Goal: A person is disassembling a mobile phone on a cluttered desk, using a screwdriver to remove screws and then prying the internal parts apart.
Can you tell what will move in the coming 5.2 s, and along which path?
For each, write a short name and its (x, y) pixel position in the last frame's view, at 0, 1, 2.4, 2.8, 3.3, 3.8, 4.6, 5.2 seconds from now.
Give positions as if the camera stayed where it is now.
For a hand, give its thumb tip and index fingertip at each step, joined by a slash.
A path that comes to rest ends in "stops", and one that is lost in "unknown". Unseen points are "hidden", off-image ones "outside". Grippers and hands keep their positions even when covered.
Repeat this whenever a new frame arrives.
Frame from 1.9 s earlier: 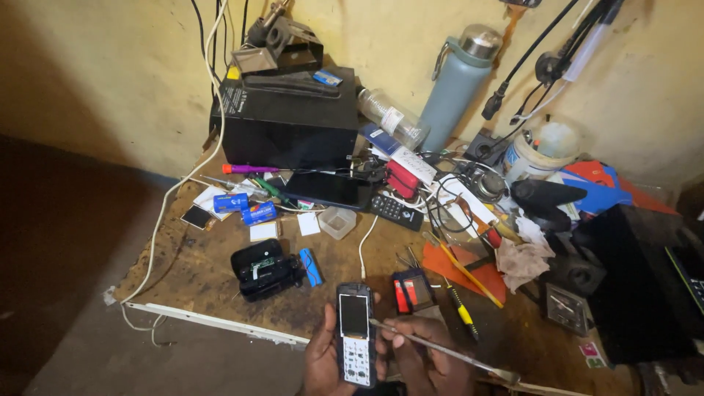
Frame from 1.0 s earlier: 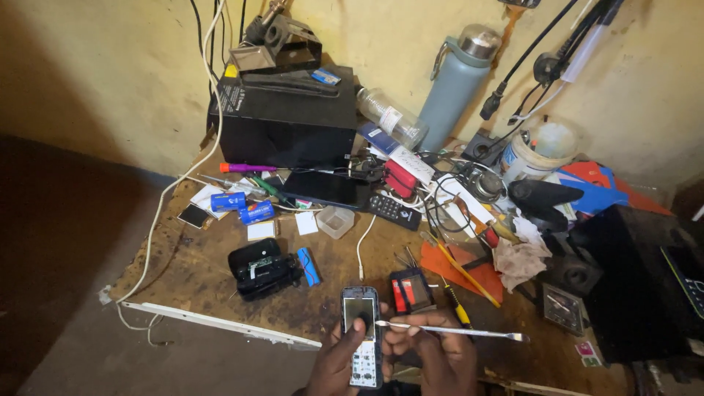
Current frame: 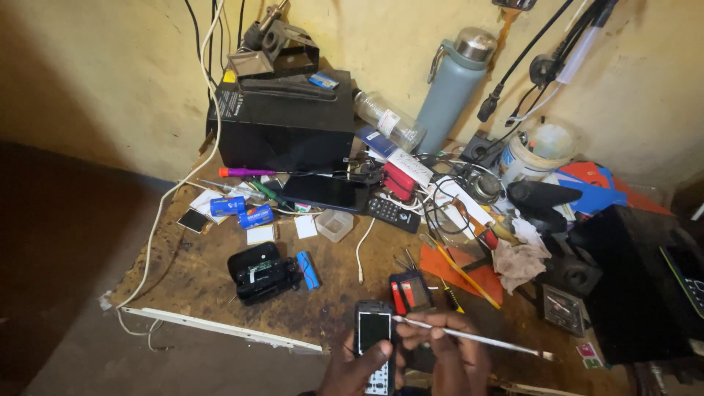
opened black keypad phone: (375, 352) (381, 354) (388, 357) stops
long metal pry tool: (472, 337) (456, 313) (440, 293) (448, 283) (450, 311) (439, 295) (448, 306) (437, 290)
left hand: (388, 342)/(396, 328) (398, 351)/(401, 330) (409, 360)/(408, 340) (407, 361)/(407, 334) (408, 357)/(409, 333) (409, 360)/(409, 337) (409, 358)/(413, 330) (411, 360)/(412, 345)
right hand: (430, 328)/(419, 322) (430, 317)/(415, 318) (423, 315)/(414, 318) (429, 308)/(417, 312) (424, 319)/(411, 321) (418, 309)/(406, 314) (420, 315)/(406, 318) (409, 310)/(400, 318)

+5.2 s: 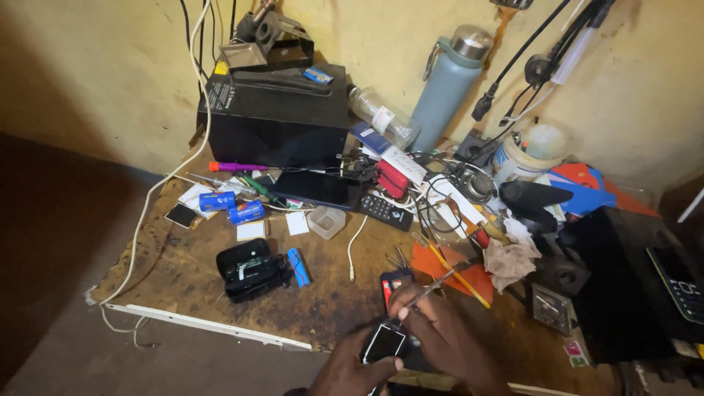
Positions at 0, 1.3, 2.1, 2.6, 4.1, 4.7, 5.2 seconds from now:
opened black keypad phone: (381, 356) (386, 357) (386, 354) (388, 359) (379, 359) (372, 353) (367, 346)
long metal pry tool: (430, 288) (425, 283) (439, 291) (444, 304) (451, 294) (449, 306) (448, 330)
left hand: (403, 359)/(405, 343) (407, 361)/(412, 345) (399, 347)/(407, 327) (387, 332)/(410, 327) (373, 324)/(401, 328) (358, 319)/(394, 335) (349, 313)/(391, 329)
right hand: (402, 308)/(394, 316) (411, 305)/(406, 312) (420, 313)/(411, 319) (419, 318)/(409, 324) (425, 312)/(413, 316) (424, 317)/(412, 319) (416, 331)/(402, 327)

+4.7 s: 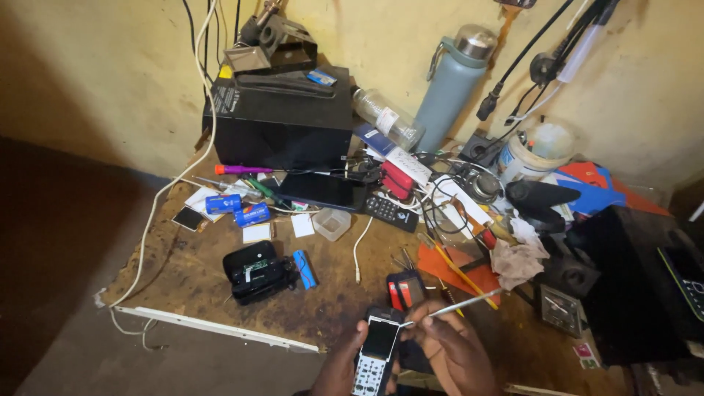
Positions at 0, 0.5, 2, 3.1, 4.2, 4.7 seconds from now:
long metal pry tool: (453, 307) (452, 331) (450, 366) (461, 347) (455, 347) (448, 345)
left hand: (362, 320)/(398, 336) (353, 315)/(395, 330) (365, 328)/(392, 342) (371, 342)/(393, 343) (369, 343)/(396, 353) (362, 336)/(389, 358)
right hand: (428, 318)/(417, 321) (420, 333)/(406, 328) (411, 369)/(394, 361) (425, 343)/(417, 335) (416, 342)/(410, 336) (406, 340)/(399, 332)

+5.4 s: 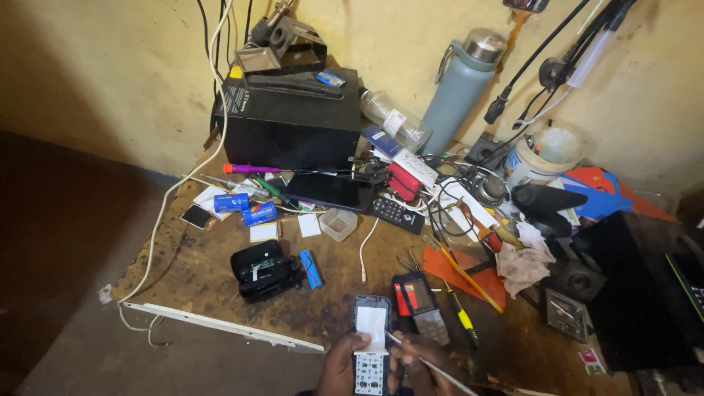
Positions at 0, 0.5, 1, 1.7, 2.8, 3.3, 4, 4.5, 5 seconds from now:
opened black keypad phone: (372, 346) (373, 347) (374, 347) (373, 348) (376, 349) (382, 355) (394, 364) stops
long metal pry tool: (442, 372) (454, 338) (455, 331) (440, 319) (432, 317) (470, 352) (493, 345) (493, 347) (464, 341)
left hand: (368, 337)/(393, 357) (371, 337)/(402, 350) (372, 338)/(399, 354) (373, 341)/(400, 349) (375, 345)/(404, 351) (381, 358)/(400, 346) (396, 371)/(420, 349) (397, 367)/(423, 351) (397, 368)/(418, 362)
right hand: (404, 345)/(393, 349) (413, 332)/(405, 327) (414, 329)/(409, 321) (412, 323)/(406, 318) (410, 328)/(408, 319) (426, 346)/(417, 350) (451, 349)/(433, 345) (449, 351)/(433, 345) (434, 351)/(415, 345)

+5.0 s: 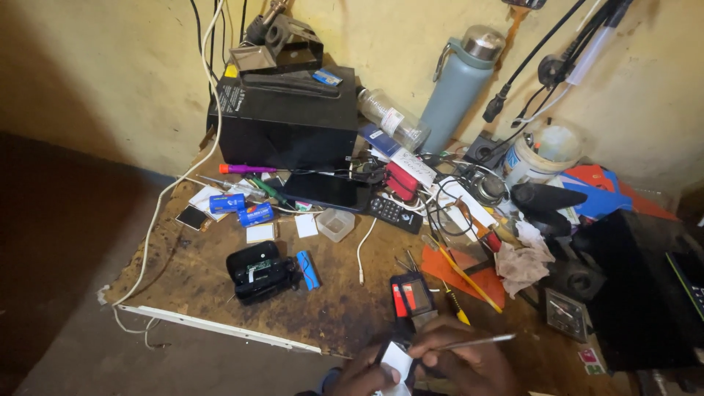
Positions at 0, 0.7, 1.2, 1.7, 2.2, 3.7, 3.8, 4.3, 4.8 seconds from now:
long metal pry tool: (462, 344) (443, 330) (465, 341) (463, 322) (467, 315) (473, 337) (469, 344) (466, 382) (482, 380)
left hand: (394, 371)/(416, 365) (397, 373)/(411, 360) (391, 363)/(407, 347) (395, 369)/(410, 357) (395, 373)/(409, 359) (396, 370)/(414, 367) (395, 371)/(413, 369) (394, 367)/(401, 344) (401, 365)/(414, 347)
right hand: (432, 355)/(413, 349) (426, 341)/(420, 359) (445, 348)/(433, 357) (439, 331)/(424, 349) (446, 328)/(440, 344) (448, 351)/(428, 350) (446, 353)/(426, 352) (429, 378)/(415, 361) (422, 360)/(418, 353)

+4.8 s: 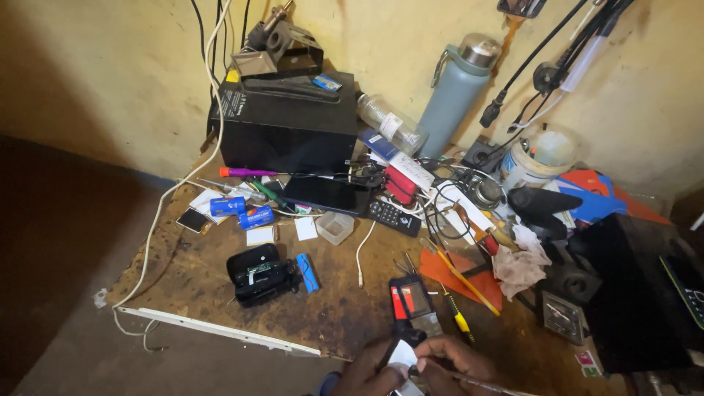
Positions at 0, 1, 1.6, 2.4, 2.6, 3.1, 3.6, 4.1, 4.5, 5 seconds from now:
opened black keypad phone: (400, 363) (395, 363) (365, 351) (366, 353) (370, 355) (376, 353) (385, 335) (374, 329) stops
long metal pry tool: (479, 383) (452, 390) (475, 332) (360, 273) stops
left hand: (398, 368)/(411, 350) (402, 349)/(417, 336) (369, 329)/(383, 322) (373, 329)/(385, 325) (377, 329)/(387, 331) (380, 354)/(389, 317) (370, 328)/(368, 331) (369, 326)/(371, 337) stops
right hand: (419, 364)/(415, 357) (420, 373)/(406, 371) (465, 304)/(425, 325) (380, 325)/(380, 330) (380, 337)/(382, 341) (394, 335)/(394, 339) (400, 328)/(401, 323) (379, 335)/(374, 330) (380, 328)/(381, 328) (385, 328)/(383, 329)

